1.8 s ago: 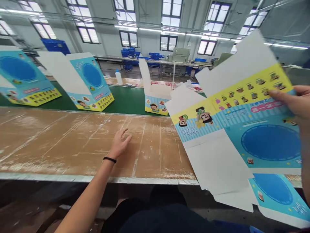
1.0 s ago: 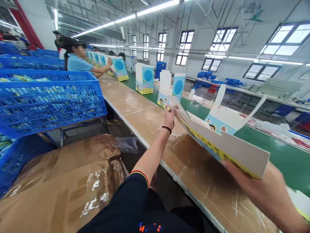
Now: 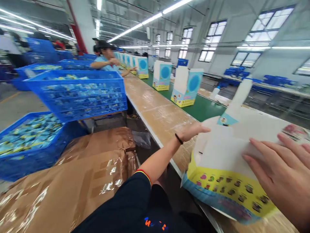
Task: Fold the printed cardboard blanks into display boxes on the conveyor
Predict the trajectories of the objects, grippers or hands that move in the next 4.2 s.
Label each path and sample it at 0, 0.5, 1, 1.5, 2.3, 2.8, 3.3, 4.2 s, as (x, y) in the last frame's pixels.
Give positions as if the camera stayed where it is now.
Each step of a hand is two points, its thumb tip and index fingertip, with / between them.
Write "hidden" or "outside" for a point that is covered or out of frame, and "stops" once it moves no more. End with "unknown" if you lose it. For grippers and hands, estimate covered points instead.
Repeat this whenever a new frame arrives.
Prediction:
blue and yellow cardboard display box: (237, 165) (242, 173) (234, 177) (229, 176) (231, 181) (229, 184) (215, 173) (290, 147)
left hand: (215, 132)/(220, 131) (212, 127)/(215, 124) (219, 146)/(215, 129) unknown
right hand: (248, 157)/(248, 145) (234, 162)/(234, 177) (252, 161)/(241, 157) (264, 154)/(256, 141) (254, 161)/(245, 162) (231, 170)/(234, 147) unknown

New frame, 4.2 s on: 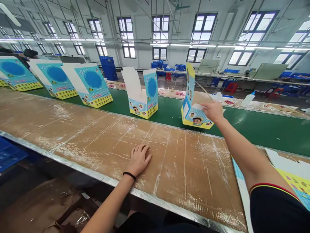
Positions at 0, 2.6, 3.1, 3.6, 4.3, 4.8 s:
blue and yellow cardboard display box: (199, 110) (165, 112) stops
blue and yellow cardboard display box: (291, 178) (172, 129) (154, 144) (184, 126) (201, 147) (192, 146)
right hand: (203, 109)/(198, 107) (200, 153)/(204, 161) (178, 187)/(182, 135) (190, 147)/(202, 108) (179, 165)/(182, 166) (215, 146)/(206, 146)

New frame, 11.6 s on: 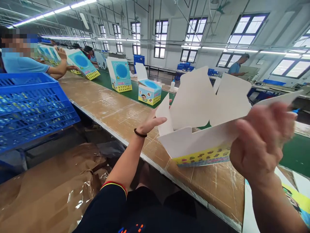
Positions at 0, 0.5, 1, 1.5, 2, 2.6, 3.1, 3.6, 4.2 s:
blue and yellow cardboard display box: (206, 126) (213, 148) (209, 152) (210, 152) (209, 154) (208, 162) (208, 160) (206, 148) (225, 117)
left hand: (167, 119)/(172, 104) (184, 124)/(185, 112) (194, 125)/(195, 118) (185, 131)/(183, 122) (188, 131)/(189, 119) (191, 150)/(197, 131) (201, 138)/(198, 129) (179, 123)/(178, 114) (170, 144)/(171, 139)
right hand: (224, 132)/(236, 117) (219, 139)/(225, 152) (198, 154)/(204, 163) (265, 122)/(266, 119) unknown

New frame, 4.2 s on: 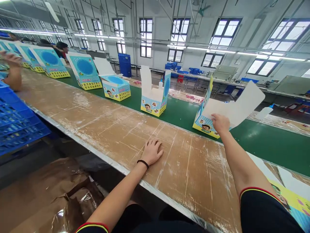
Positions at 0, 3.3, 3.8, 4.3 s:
blue and yellow cardboard display box: (214, 118) hidden hidden (169, 105)
blue and yellow cardboard display box: (288, 197) (175, 129) (168, 143) (192, 147)
left hand: (161, 150)/(162, 145) (136, 116)/(144, 112) (155, 118)/(161, 111) (168, 129)/(169, 124)

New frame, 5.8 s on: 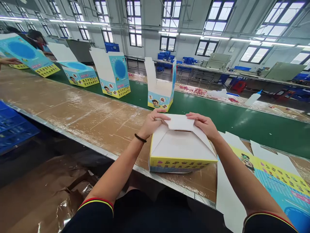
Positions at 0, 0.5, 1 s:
left hand: (161, 122)/(169, 119) (171, 137)/(172, 118) (169, 125)/(167, 113)
right hand: (190, 122)/(187, 119) (183, 132)/(181, 117) unknown

